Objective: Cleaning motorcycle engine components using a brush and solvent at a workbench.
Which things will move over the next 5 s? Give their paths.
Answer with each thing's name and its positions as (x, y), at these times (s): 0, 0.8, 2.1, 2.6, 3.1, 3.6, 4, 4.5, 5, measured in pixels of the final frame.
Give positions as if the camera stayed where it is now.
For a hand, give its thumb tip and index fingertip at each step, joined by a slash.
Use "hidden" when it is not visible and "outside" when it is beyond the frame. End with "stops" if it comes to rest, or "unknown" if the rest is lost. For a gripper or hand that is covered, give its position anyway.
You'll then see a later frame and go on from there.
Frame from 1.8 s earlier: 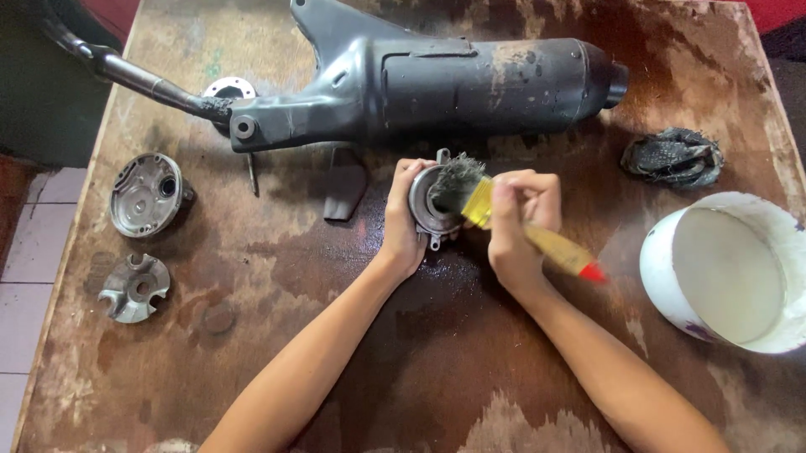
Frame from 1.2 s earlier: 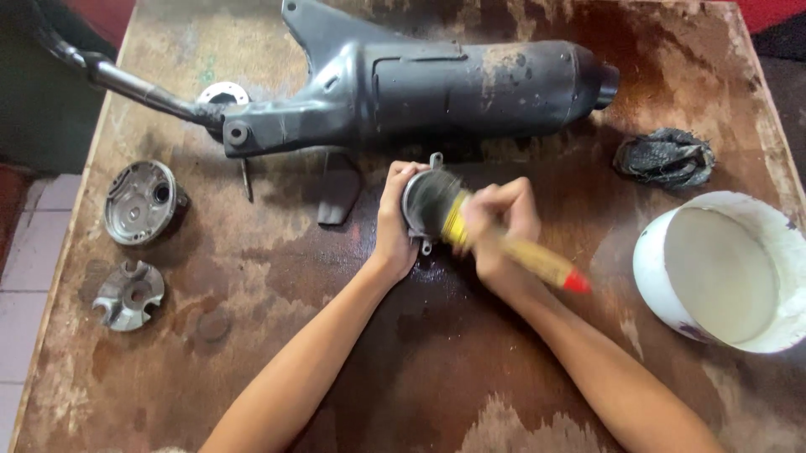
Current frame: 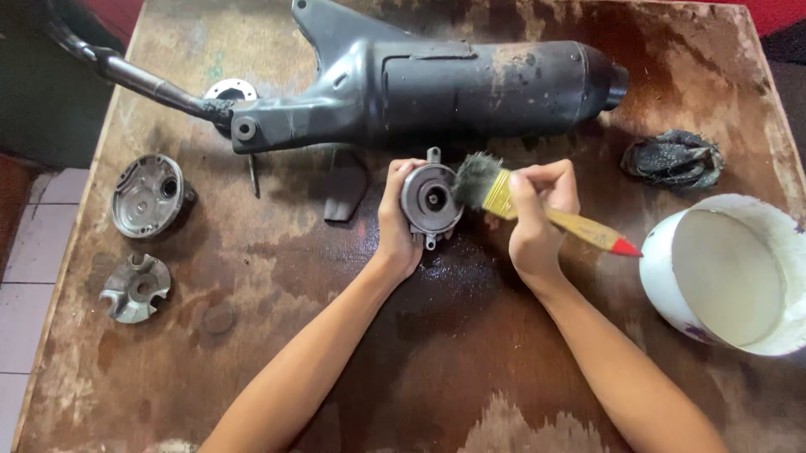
wooden paintbrush with red tip: (544, 213) (532, 218) (503, 261) (509, 261) (528, 239) (522, 232) (498, 274) (519, 253) (539, 223)
domed metal cap with two mounting ears: (432, 198) (444, 206) (427, 200) (420, 198) (429, 200) (424, 196) (432, 205) (443, 212) (446, 214)
left hand: (403, 167)/(424, 170) (420, 171)/(437, 176) (395, 167)/(415, 170) (389, 167)/(414, 168) (400, 167)/(420, 169) (391, 167)/(412, 166) (400, 174)/(419, 174) (423, 176)/(439, 180) (426, 178)/(441, 182)
right hand: (506, 190)/(518, 191) (496, 193)/(508, 194) (473, 222)/(486, 222) (485, 219)/(497, 219) (504, 202)/(517, 201) (495, 199)/(506, 200) (480, 224)/(492, 226) (498, 213)/(513, 212) (510, 189)/(525, 192)

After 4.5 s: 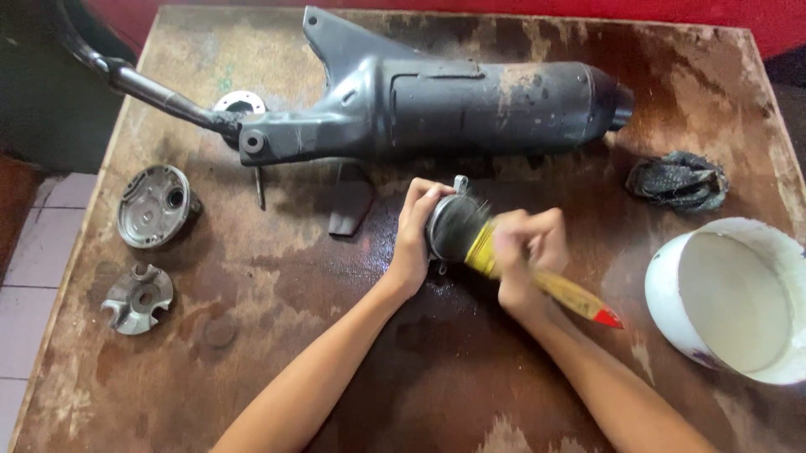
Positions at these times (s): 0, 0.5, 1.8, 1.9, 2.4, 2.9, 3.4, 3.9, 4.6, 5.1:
wooden paintbrush with red tip: (526, 271) (547, 240) (527, 266) (543, 247) (538, 238) (520, 268) (526, 254) (508, 273) (520, 264) (530, 241)
domed metal cap with two mounting ears: (451, 226) (454, 228) (437, 221) (434, 213) (434, 204) (441, 206) (437, 206) (435, 213) stops
left hand: (432, 190)/(447, 195) (435, 192)/(450, 197) (410, 187)/(429, 187) (404, 182)/(429, 183) (404, 175)/(452, 168) (446, 199)/(443, 170) (437, 192)/(428, 183) (399, 177)/(446, 166) (403, 189)/(451, 187) (406, 182)/(453, 165)
right hand: (506, 229)/(521, 229) (518, 206)/(533, 209) (498, 229)/(510, 228) (503, 220)/(516, 221) (501, 214)/(511, 215) (487, 235)/(500, 231) (498, 217)/(511, 214) (479, 232)/(480, 226) (495, 228)/(496, 228) (497, 216)/(500, 216)

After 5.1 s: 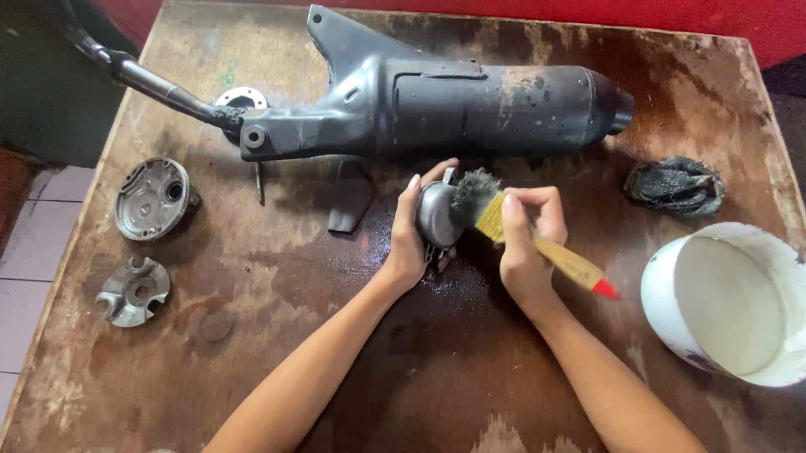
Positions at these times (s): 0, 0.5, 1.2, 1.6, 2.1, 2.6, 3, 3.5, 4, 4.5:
wooden paintbrush with red tip: (531, 239) (537, 238) (532, 273) (526, 253) (517, 266) (521, 258) (501, 284) (556, 228) (352, 206) (274, 218)
domed metal cap with two mounting ears: (438, 214) (439, 218) (454, 225) (445, 220) (444, 216) (436, 215) (429, 211) (409, 224) (257, 254) (185, 268)
left hand: (410, 179)/(456, 163) (416, 183)/(458, 167) (435, 198)/(470, 181) (426, 184)/(464, 170) (426, 185)/(456, 171) (410, 181)/(451, 164) (395, 178)/(442, 167) (377, 180)/(433, 173) (312, 238)/(309, 210) (223, 248)/(206, 233)
right hand: (500, 214)/(502, 214) (501, 210)/(501, 211) (513, 230)/(515, 230) (496, 222)/(501, 223) (484, 234)/(495, 230) (485, 225)/(493, 225) (475, 236)/(485, 234) (537, 192)/(520, 208) (315, 205)/(317, 193) (245, 230)/(265, 232)

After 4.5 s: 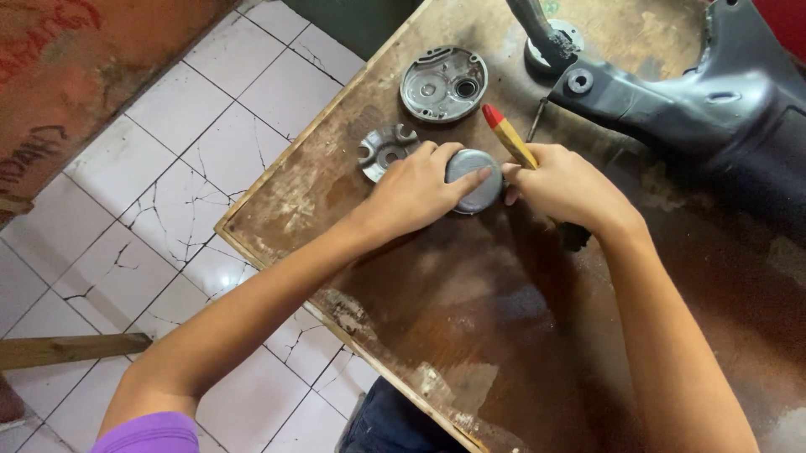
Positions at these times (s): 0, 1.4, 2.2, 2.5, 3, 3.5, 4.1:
wooden paintbrush with red tip: (535, 174) outside outside outside outside outside outside
domed metal cap with two mounting ears: (474, 180) (484, 207) stops
round metal cover with offset bore: (445, 86) (743, 205) (769, 296) (793, 312) (790, 299) (769, 281) (757, 273)
left hand: (487, 176)/(462, 150) (727, 167)/(763, 173) (756, 230)/(797, 235) (776, 241)/outside (767, 242)/outside (744, 232)/(791, 226) (728, 218)/(772, 214)
right hand: (506, 170)/(508, 180) (763, 240)/(741, 248) outside outside outside (805, 313)/(800, 308) (805, 309)/outside

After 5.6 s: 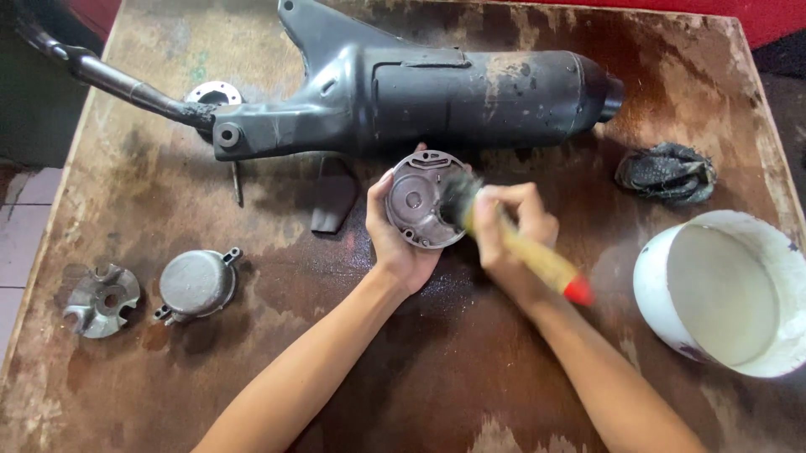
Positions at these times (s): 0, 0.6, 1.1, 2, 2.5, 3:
wooden paintbrush with red tip: (514, 242) (495, 249) (506, 237) (491, 261) (496, 269) (519, 261)
round metal cover with offset bore: (431, 199) (434, 200) (447, 211) (450, 213) (446, 203) (430, 196)
left hand: (388, 175)/(431, 146) (391, 175)/(432, 157) (410, 181)/(452, 152) (414, 183)/(454, 154) (408, 174)/(450, 144) (383, 172)/(429, 137)
right hand: (474, 211)/(479, 210) (463, 205)/(472, 201) (463, 206)/(467, 202) (462, 218)/(465, 212) (472, 218)/(476, 210) (491, 218)/(487, 214)

